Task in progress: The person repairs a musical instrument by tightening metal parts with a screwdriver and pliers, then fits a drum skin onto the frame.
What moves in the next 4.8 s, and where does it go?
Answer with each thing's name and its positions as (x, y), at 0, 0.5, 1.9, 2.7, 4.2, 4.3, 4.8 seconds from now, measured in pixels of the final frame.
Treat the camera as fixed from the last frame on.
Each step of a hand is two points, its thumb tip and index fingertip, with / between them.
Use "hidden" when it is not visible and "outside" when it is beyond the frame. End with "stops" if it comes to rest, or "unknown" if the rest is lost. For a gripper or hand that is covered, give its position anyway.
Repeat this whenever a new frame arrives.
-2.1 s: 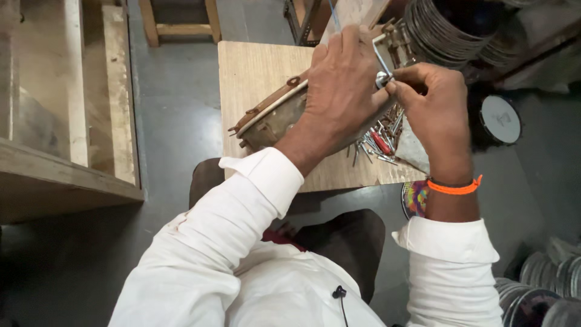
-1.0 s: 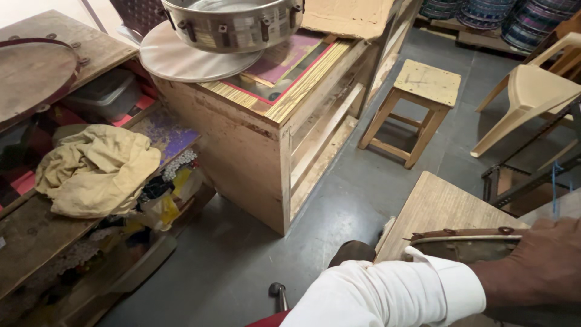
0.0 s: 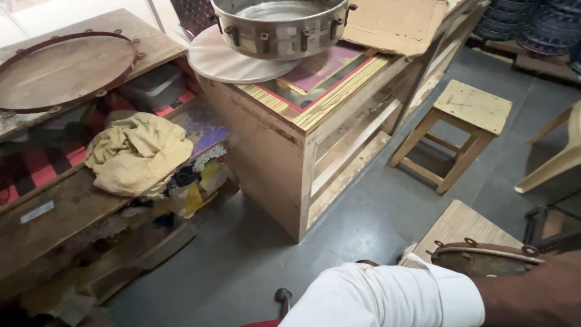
metal bowl-shaped drum: (490, 265) (498, 282) (520, 281) (513, 268) (512, 275) (513, 276) (511, 279)
silver hook bolt: hidden (568, 281) outside (567, 266) outside outside outside
left hand: outside (565, 275)/(565, 248) (567, 255)/(572, 244) (545, 302)/outside (578, 319)/outside outside outside
right hand: (482, 153)/(488, 152) outside outside outside outside outside outside

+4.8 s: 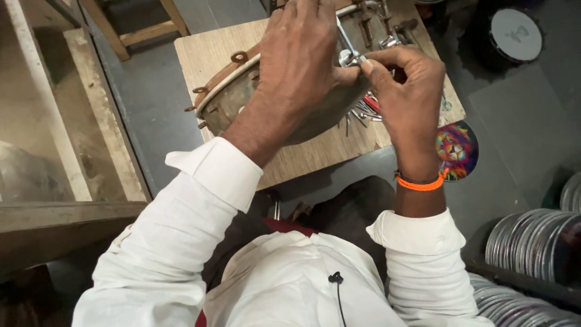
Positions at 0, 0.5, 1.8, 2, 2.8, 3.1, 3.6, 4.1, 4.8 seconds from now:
metal bowl-shaped drum: (295, 86) (294, 85) (295, 86) (294, 83) (284, 78) (288, 85) (291, 85) (294, 88) (304, 96)
silver hook bolt: (346, 38) (345, 40) (345, 38) (341, 35) (338, 31) (335, 37) (340, 38) (322, 38) (312, 70)
small silver nut: (360, 60) (358, 59) (354, 57) (352, 54) (348, 45) (347, 54) (350, 54) (338, 57) (337, 71)
left hand: (362, 71)/(326, 1) (357, 71)/(321, 9) (352, 65)/(324, 14) (346, 69)/(317, 12) (342, 69)/(316, 25) (344, 73)/(318, 34) (347, 68)/(317, 27) (335, 76)/(298, 18) (326, 12)/(323, 8)
right hand: (365, 64)/(365, 59) (362, 64)/(366, 63) (353, 64)/(361, 64) (357, 60)/(368, 64) (356, 52)/(366, 58) (349, 63)/(359, 53) (353, 64)/(361, 59) (345, 67)/(353, 64) (341, 70)/(340, 62)

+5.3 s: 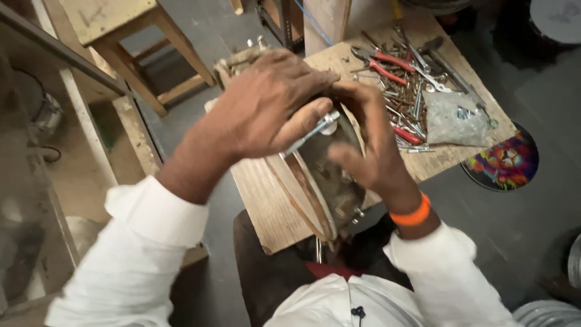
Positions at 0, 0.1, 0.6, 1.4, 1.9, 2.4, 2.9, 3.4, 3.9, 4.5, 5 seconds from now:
metal bowl-shaped drum: (304, 150) (300, 144) (268, 138) (264, 138) (269, 137) (278, 141) (288, 135) (284, 137) (288, 142) (287, 155) (287, 156)
silver hook bolt: (309, 135) (311, 142) (303, 166) (299, 165) (296, 166) (314, 160) (323, 154) (328, 157) (323, 164) (315, 170) (314, 172)
small silver nut: (334, 115) (333, 117) (314, 137) (308, 135) (304, 138) (309, 124) (320, 116) (325, 119) (319, 129) (308, 133) (309, 139)
left hand: (324, 112)/(333, 80) (323, 113)/(329, 74) (309, 195)/(285, 95) (264, 152)/(274, 128) (329, 177)/(290, 110) (297, 198)/(272, 149) (285, 197)/(268, 98) (295, 187)/(280, 96) (293, 175)/(278, 99) (334, 125)/(289, 118) (322, 132)/(293, 131)
right hand: (330, 156)/(346, 92) (319, 205)/(355, 99) (298, 213)/(331, 106) (307, 206)/(318, 109) (302, 204)/(317, 113) (328, 194)/(338, 145) (340, 184)/(348, 145) (343, 179)/(357, 145) (335, 188)/(353, 150) (331, 194)/(343, 158) (331, 196)/(344, 158)

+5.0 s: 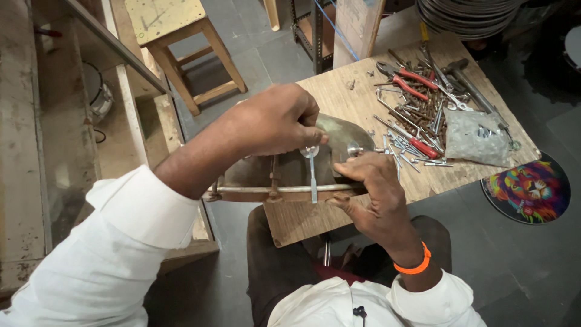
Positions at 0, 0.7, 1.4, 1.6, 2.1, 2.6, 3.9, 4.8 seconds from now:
metal bowl-shaped drum: (289, 159) (286, 156) (299, 158) (295, 152) (302, 154) stops
silver hook bolt: (312, 176) (285, 162) (310, 102) (308, 100) (317, 99) stops
small silver nut: (310, 145) (307, 144) (337, 116) (333, 113) (343, 113) (339, 112) (334, 107) (334, 111)
left hand: (323, 141)/(297, 137) (264, 123)/(273, 108) (290, 130)/(278, 90) (293, 130)/(279, 92) (306, 118)/(294, 86) (316, 129)/(289, 86) (306, 111)/(281, 95) (307, 109)/(285, 83)
right hand: (326, 201)/(341, 166) (305, 210)/(314, 177) (327, 131)/(329, 103) (331, 127)/(343, 110) (339, 121)/(349, 115) (337, 120)/(344, 115) (334, 111)/(347, 111) (334, 120)/(342, 111)

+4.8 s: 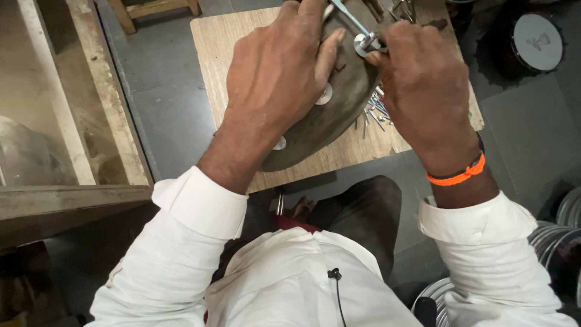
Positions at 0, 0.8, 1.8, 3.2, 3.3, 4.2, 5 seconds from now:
metal bowl-shaped drum: (322, 95) (325, 88) (322, 77) (286, 89) (289, 87) (299, 86) (302, 83)
silver hook bolt: (352, 18) (337, 23) (331, 19) (315, 26) (317, 24) (323, 22) (326, 25)
small silver nut: (375, 41) (367, 50) (363, 45) (344, 48) (346, 49) (352, 44) (355, 49)
slim metal wrench: hidden hidden (394, 122) (371, 64) (395, 24) (371, 86) (383, 70)
left hand: (338, 34)/outside (329, 49)/outside (324, 46)/outside (313, 56)/(277, 0) (314, 59)/outside (319, 53)/outside (320, 54)/outside
right hand: (370, 54)/(387, 43) (415, 53)/(407, 60) (402, 115)/(405, 113) (364, 60)/(361, 71) outside (368, 78)/(365, 81) (379, 79)/(374, 77)

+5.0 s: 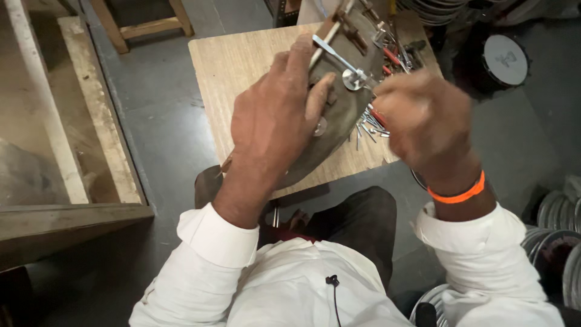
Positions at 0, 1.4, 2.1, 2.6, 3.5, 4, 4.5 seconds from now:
metal bowl-shaped drum: (313, 104) (322, 101) (329, 102) (332, 102) (349, 131) (308, 119) (321, 113)
silver hook bolt: (336, 55) (341, 57) (344, 60) (347, 60) (370, 82) (336, 63) (343, 63)
small silver nut: (361, 75) (368, 79) (370, 83) (373, 81) (365, 82) (360, 83) (368, 83)
slim metal wrench: (390, 94) (446, 57) (445, 46) hidden hidden (429, 86) (412, 56)
left hand: (330, 79)/(306, 33) (330, 82)/(312, 39) (335, 83)/(318, 36) (335, 83)/(318, 35) (361, 104)/(345, 65) (328, 90)/(310, 54) (332, 87)/(312, 48)
right hand: (386, 102)/(384, 100) (463, 39)/(484, 31) (456, 30)/(460, 20) (396, 89)/(421, 69) (334, 101)/(338, 96) (427, 85)/(459, 76) (420, 37)/(428, 32)

